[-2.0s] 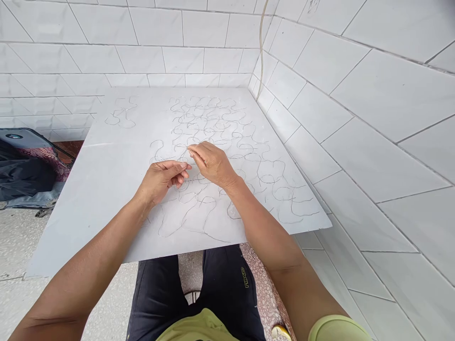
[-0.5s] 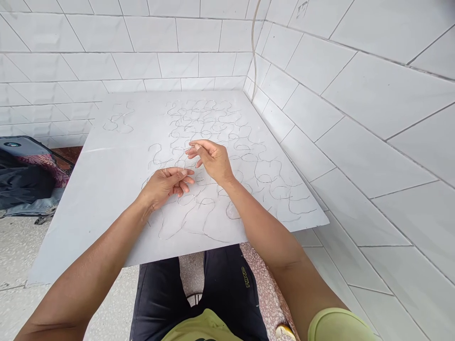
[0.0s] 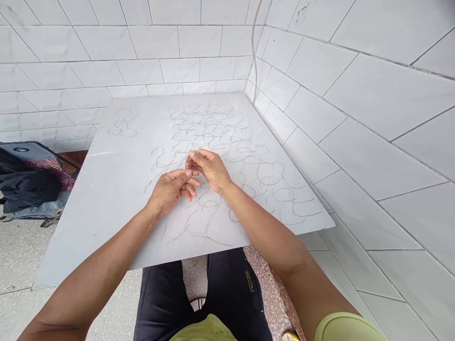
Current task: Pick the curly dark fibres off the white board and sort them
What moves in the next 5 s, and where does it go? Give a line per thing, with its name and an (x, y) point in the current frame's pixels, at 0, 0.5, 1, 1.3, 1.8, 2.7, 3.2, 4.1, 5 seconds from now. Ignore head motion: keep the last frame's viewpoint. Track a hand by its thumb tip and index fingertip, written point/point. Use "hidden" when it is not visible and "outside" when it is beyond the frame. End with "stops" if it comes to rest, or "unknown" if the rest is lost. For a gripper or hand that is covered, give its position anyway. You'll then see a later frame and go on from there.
left hand: (194, 171)/(199, 176) (196, 174)/(199, 180) (192, 176)/(196, 182) (192, 177)/(198, 181) (192, 172)/(199, 176) (186, 172)/(194, 171) (187, 170)/(195, 171) (186, 170)/(196, 177) (188, 166)/(179, 189)
right hand: (190, 151)/(189, 163) (190, 152)/(194, 168) (192, 159)/(187, 158) (190, 158)/(192, 159) (194, 153)/(195, 159) (187, 160)/(191, 162) (189, 153)/(192, 162) (191, 160)/(195, 167) (188, 158)/(189, 168)

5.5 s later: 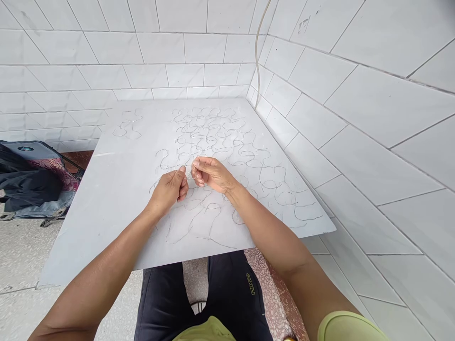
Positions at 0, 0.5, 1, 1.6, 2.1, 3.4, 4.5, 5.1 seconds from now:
curly dark fibre: (189, 167) (190, 170) (182, 168) (181, 175) (178, 172) (188, 165) (191, 173) (187, 167)
left hand: (189, 166)/(183, 186) (192, 171)/(186, 192) (177, 160)/(182, 161) (181, 168)/(181, 172) (174, 159)/(176, 169) (184, 169)/(185, 179) (190, 172)/(188, 184) (185, 168)/(185, 177)
right hand: (194, 162)/(199, 174) (191, 166)/(195, 173) (186, 169)/(187, 175) (186, 178)/(187, 189) (187, 176)/(187, 185) (198, 150)/(197, 163) (207, 143)/(198, 157) (191, 161)/(192, 165)

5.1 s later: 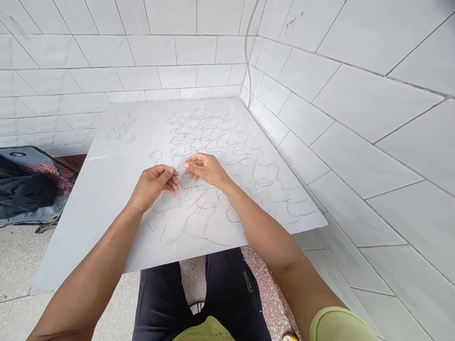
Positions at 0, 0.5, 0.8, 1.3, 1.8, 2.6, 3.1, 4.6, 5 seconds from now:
left hand: (178, 169)/(179, 177) (173, 167)/(174, 178) (174, 172)/(171, 184) (175, 172)/(172, 183) (180, 173)/(179, 175) (172, 169)/(172, 166) (181, 173)/(179, 178) (175, 167)/(177, 173) (174, 167)/(178, 173)
right hand: (184, 162)/(185, 166) (182, 176)/(182, 187) (183, 176)/(181, 179) (183, 174)/(185, 180) (185, 166)/(186, 174) (186, 165)/(182, 168) (187, 163)/(183, 166) (190, 151)/(183, 166) (186, 156)/(185, 168)

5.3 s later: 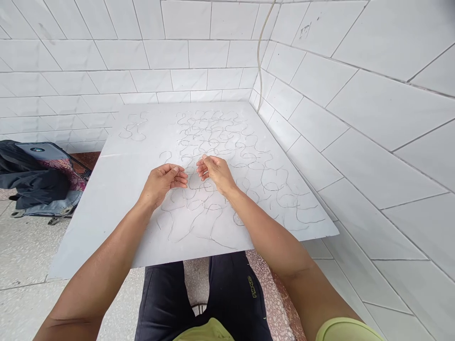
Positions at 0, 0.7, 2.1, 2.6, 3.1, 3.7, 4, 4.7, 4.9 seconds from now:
curly dark fibre: (183, 168) (126, 154) (121, 151) stops
left hand: (181, 168)/(185, 172) (124, 149)/(122, 147) (137, 165)/(142, 165) (142, 165)/(145, 166) (148, 165)/(150, 166) (155, 163)/(158, 167) (143, 157)/(150, 161) (144, 157)/(149, 162) (135, 155)/(141, 159)
right hand: (202, 152)/(199, 166) (201, 154)/(199, 168) (195, 153)/(194, 157) (182, 169)/(177, 171) (182, 160)/(179, 168) (180, 165)/(178, 171) (176, 167)/(175, 167) (174, 181)/(178, 184) (176, 180)/(181, 183)

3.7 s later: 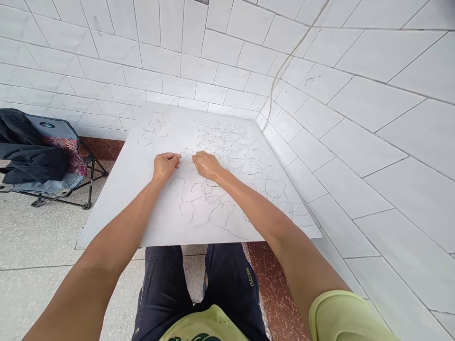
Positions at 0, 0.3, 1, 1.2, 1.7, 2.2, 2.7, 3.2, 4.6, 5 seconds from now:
curly dark fibre: hidden (185, 173) (189, 176) (193, 173) (186, 162) (196, 163) (200, 163) (206, 161) (204, 164) (202, 166)
left hand: (181, 156)/(182, 160) (174, 148)/(177, 153) (176, 148)/(178, 153) (169, 145)/(172, 149) (179, 144)/(183, 149) (193, 152)/(195, 158) (198, 157)/(200, 157) (205, 159)/(209, 164) (199, 157)/(201, 164) (201, 157)/(200, 169)
right hand: (200, 162)/(196, 167) (198, 162)/(196, 163) (194, 175)/(200, 177) (196, 174)/(203, 177) (191, 162)/(188, 166) (204, 162)/(196, 167) (202, 161)/(201, 167) (208, 157)/(207, 162) (208, 158)/(213, 158) (207, 160)/(211, 160)

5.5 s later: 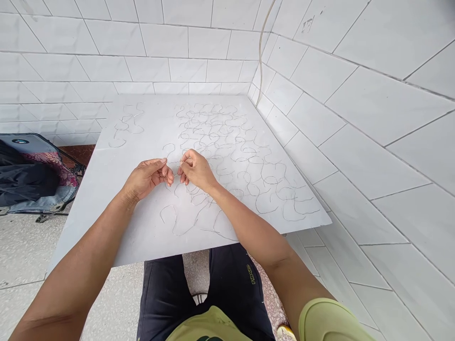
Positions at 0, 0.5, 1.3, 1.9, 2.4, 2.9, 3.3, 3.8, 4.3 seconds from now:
curly dark fibre: (176, 166) (175, 164) (175, 165) (176, 169) (177, 169) (174, 168) (175, 165) (175, 166) (176, 177)
left hand: (168, 159)/(163, 176) (168, 159)/(165, 176) (168, 160)/(162, 174) (180, 172)/(175, 178) (179, 169)/(176, 175) (174, 166)/(171, 171) (174, 165)/(175, 169) (172, 167)/(173, 172) (175, 182)/(174, 186)
right hand: (181, 165)/(183, 163) (178, 162)/(183, 171) (182, 164)/(186, 172) (177, 164)/(184, 174) (181, 168)/(178, 174) (182, 159)/(179, 151) (185, 162)/(172, 163) (178, 163)/(177, 165) (183, 173)/(179, 178)

